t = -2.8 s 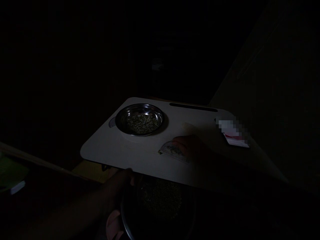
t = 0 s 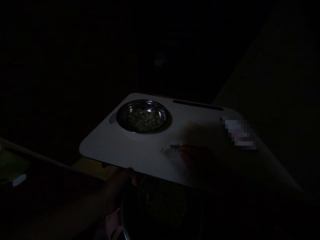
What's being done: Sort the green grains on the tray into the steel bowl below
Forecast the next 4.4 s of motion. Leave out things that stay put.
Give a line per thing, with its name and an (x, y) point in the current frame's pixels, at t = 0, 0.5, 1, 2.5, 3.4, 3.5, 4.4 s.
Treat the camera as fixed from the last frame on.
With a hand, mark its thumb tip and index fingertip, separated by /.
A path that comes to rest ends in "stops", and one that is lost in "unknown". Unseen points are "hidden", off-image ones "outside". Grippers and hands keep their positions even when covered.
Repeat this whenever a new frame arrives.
clear plastic protractor: (174, 159) (174, 156) (174, 155) (167, 160) (192, 149) (190, 157) (194, 149)
large steel bowl of green grains: (162, 208) (162, 208) (162, 209) hidden hidden (170, 214) (181, 215)
right hand: (180, 151)/(175, 153) (178, 150)/(174, 153) (179, 148)/(174, 149) (165, 151)/(163, 155) (196, 144)/(189, 147) (199, 153)/(191, 155) (198, 146)/(191, 147)

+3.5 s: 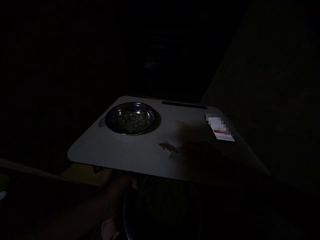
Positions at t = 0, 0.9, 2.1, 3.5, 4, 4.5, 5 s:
clear plastic protractor: (179, 154) (182, 146) (178, 147) (182, 150) stops
large steel bowl of green grains: (162, 208) (172, 208) stops
left hand: (137, 185)/(133, 174) (146, 185)/(146, 182) (144, 185)/(144, 181) stops
right hand: (186, 149)/(180, 152) (185, 143)/(179, 144) (179, 141)/(175, 143) (188, 146)/(182, 145) (187, 145)/(181, 145) (190, 146)/(184, 147) (188, 146)/(183, 147)

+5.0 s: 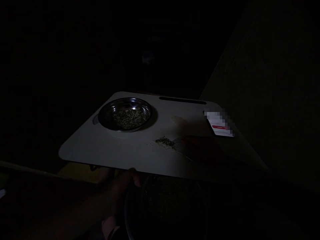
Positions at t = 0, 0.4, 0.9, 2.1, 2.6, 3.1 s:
clear plastic protractor: (181, 147) (179, 145) (176, 144) (168, 144) (169, 145) (168, 142)
right hand: (185, 143)/(180, 144) (182, 142)/(178, 144) (178, 140)/(174, 143) (171, 138)/(169, 141) (170, 138)/(169, 141) (169, 136)/(169, 140)

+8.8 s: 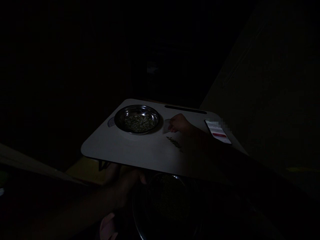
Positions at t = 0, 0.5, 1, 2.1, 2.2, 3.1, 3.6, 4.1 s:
right hand: (169, 123)/(167, 126) (166, 123)/(164, 126) (170, 123)/(168, 126) (170, 122)/(169, 125) (171, 122)/(170, 125) (171, 118)/(169, 117) (171, 119)/(169, 119) (172, 121)/(169, 122)

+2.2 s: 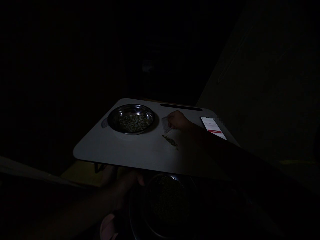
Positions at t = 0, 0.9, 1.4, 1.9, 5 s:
clear plastic protractor: (166, 124) (166, 122) (166, 124) (166, 125) (186, 147)
right hand: (168, 121)/(167, 124) (167, 117)/(166, 116) (167, 118)/(165, 118) (168, 120)/(165, 121) (194, 147)/(186, 144)

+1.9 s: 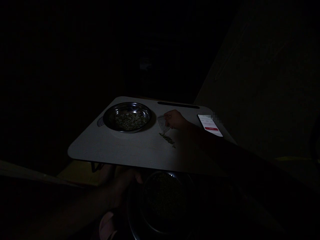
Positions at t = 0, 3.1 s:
clear plastic protractor: (163, 123) (184, 145)
right hand: (165, 118)/(162, 119) (191, 144)/(183, 141)

